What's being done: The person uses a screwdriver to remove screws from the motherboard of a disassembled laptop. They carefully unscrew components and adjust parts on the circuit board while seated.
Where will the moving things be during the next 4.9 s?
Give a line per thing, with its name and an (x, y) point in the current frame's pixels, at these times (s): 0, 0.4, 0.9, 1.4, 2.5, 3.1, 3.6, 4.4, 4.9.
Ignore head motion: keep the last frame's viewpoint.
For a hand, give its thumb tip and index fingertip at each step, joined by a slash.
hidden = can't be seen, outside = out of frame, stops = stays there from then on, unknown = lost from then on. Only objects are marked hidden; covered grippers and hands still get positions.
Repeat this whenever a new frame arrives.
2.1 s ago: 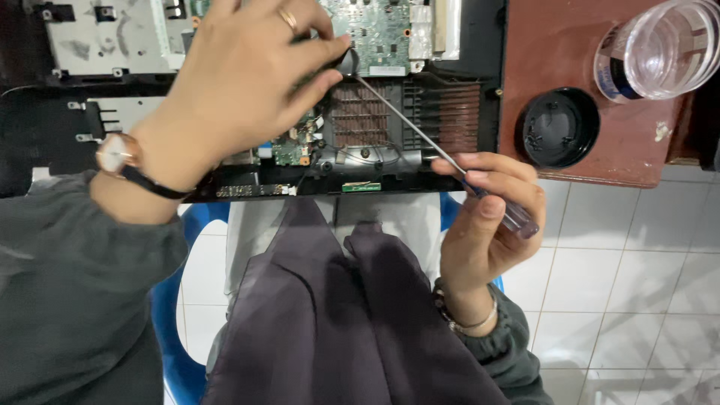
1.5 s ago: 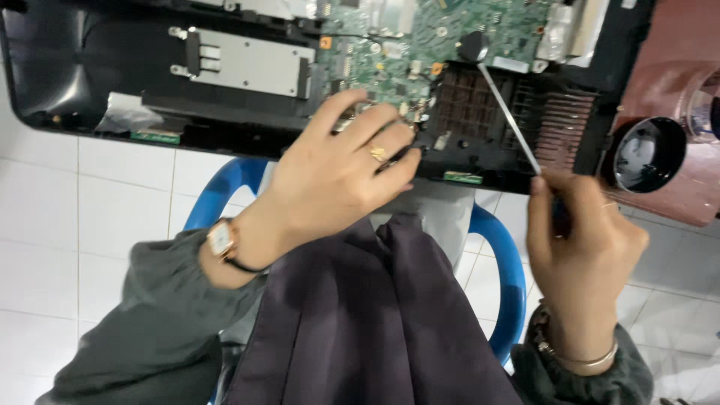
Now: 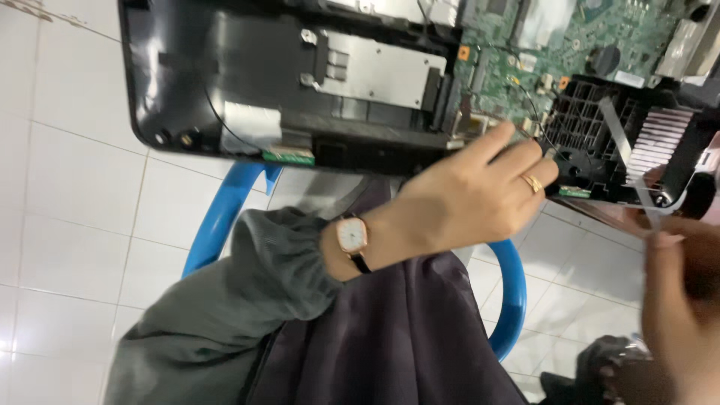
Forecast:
screwdriver with translucent purple handle: (641, 189) (603, 194) (615, 189) (612, 181) (708, 136) (644, 141) (650, 145) (684, 167) (678, 150)
open black computer chassis with green motherboard: (456, 39) (458, 16) (468, 24) (474, 38) outside (627, 140) stops
left hand: (538, 174)/(517, 188) (524, 183)/(508, 192) (533, 194)/(523, 188) (534, 205)/(526, 194) (615, 163)/(598, 135) (630, 57)/(605, 85) (618, 52)/(597, 86) (603, 67)/(570, 105) unknown
right hand: (665, 234)/(654, 232) (618, 218)/(615, 213) (632, 225)/(620, 209) (632, 218)/(620, 198) (719, 142)/(716, 132) (672, 144)/(676, 138) (681, 149)/(680, 141) (715, 182)/(706, 180) (712, 170)/(699, 170)

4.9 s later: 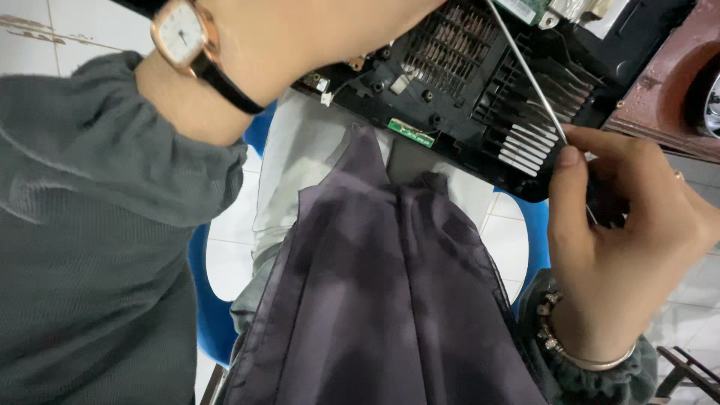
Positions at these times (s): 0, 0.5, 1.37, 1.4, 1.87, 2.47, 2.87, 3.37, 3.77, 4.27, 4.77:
screwdriver with translucent purple handle: (549, 113) (551, 121) (554, 117) (560, 110) (608, 100) (627, 101) (583, 119) (515, 149) (506, 138) (488, 136) (490, 136)
open black computer chassis with green motherboard: (484, 79) (484, 79) outside outside outside (400, 3) outside outside outside stops
right hand: (581, 146)/(568, 144) (579, 150)/(566, 145) (582, 140)/(570, 129) (587, 140)/(578, 127) (616, 136)/(623, 115) (633, 141)/(640, 114) (592, 150)/(593, 130) (533, 182)/(526, 175) (519, 174)/(517, 163) (496, 188)/(496, 156) (501, 184)/(498, 157)

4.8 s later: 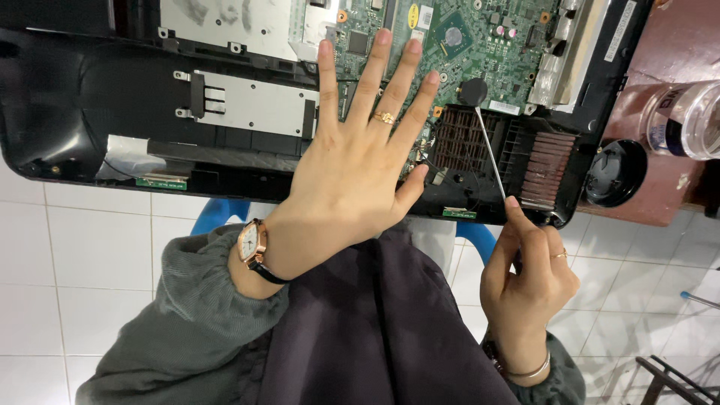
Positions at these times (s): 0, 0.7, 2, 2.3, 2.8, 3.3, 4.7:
screwdriver with translucent purple handle: (501, 188) (517, 185) (491, 186) (511, 190) (529, 187) (526, 183) (629, 153)
left hand: (429, 166)/(441, 71) (428, 160)/(443, 71) (428, 164)/(443, 72) (427, 165)/(443, 70) (428, 165)/(440, 72) (425, 163)/(441, 72) (462, 76)/(468, 78)
right hand: (521, 222)/(513, 204) (533, 209)/(528, 198) (504, 223)/(500, 202) (528, 221)/(520, 199) (547, 210)/(534, 193) (547, 211)/(532, 191) (615, 204)/(616, 190)

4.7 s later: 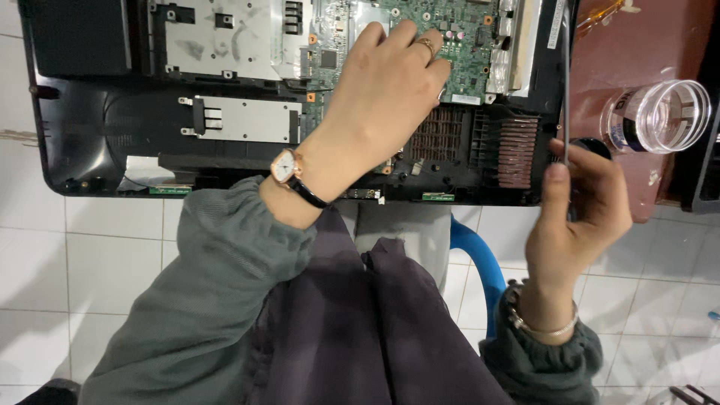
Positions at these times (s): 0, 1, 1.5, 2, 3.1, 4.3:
screwdriver with translucent purple handle: (567, 118) (531, 102) (536, 101) (502, 107) (484, 172) (467, 110)
left hand: (420, 76)/(426, 77) (416, 78)/(419, 91) (429, 129)/(429, 85) (388, 153)/(384, 94) (293, 123)/(281, 83) (375, 111)/(381, 95)
right hand: (564, 163)/(565, 153) (532, 132)/(531, 121) (537, 136)/(536, 125) (513, 136)/(510, 128) (500, 177)/(497, 178) (485, 135)/(482, 131)

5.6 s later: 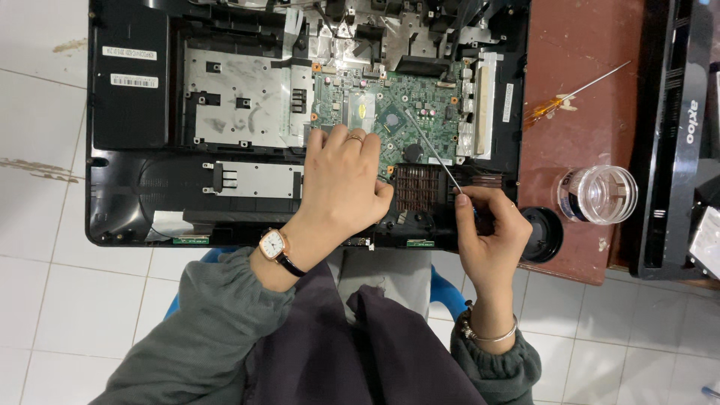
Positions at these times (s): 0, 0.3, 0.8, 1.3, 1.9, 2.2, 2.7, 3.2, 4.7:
screwdriver with translucent purple handle: (448, 172) (462, 182) (449, 176) (449, 184) (452, 182) (449, 178) (452, 180) (451, 179) (459, 179)
left hand: (372, 185)/(370, 158) (376, 184)/(373, 164) (375, 184)/(371, 176) (376, 189)/(372, 174) (376, 188)/(380, 166) (375, 185)/(384, 160) (376, 187)/(382, 156) (374, 188)/(381, 155) (373, 188)/(372, 174)

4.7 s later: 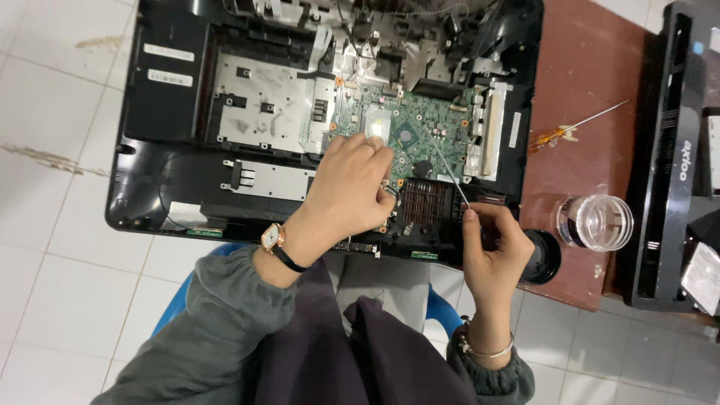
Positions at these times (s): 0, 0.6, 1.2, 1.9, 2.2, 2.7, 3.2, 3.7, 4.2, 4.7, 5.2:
screwdriver with translucent purple handle: (461, 191) (457, 190) (453, 187) (451, 184) (448, 187) (448, 186) (450, 190) (447, 188) (451, 187) (374, 183) (369, 183)
left hand: (380, 194)/(380, 180) (380, 190)/(373, 185) (400, 190)/(401, 182) (376, 205)/(390, 177) (329, 206)/(339, 185) (370, 206)/(374, 201) (375, 205)/(375, 198) (375, 203)/(383, 200) (383, 206)/(385, 197) (325, 190)/(325, 171) (315, 189)/(321, 175)
right hand: (471, 211)/(466, 210) (471, 213)/(466, 209) (466, 209)/(464, 206) (466, 206)/(461, 207) (463, 207)/(458, 207) (460, 207)/(458, 203) (461, 209)/(459, 205) (461, 208)/(457, 205) (463, 208)/(460, 203) (386, 210)/(385, 207) (381, 208)/(384, 207)

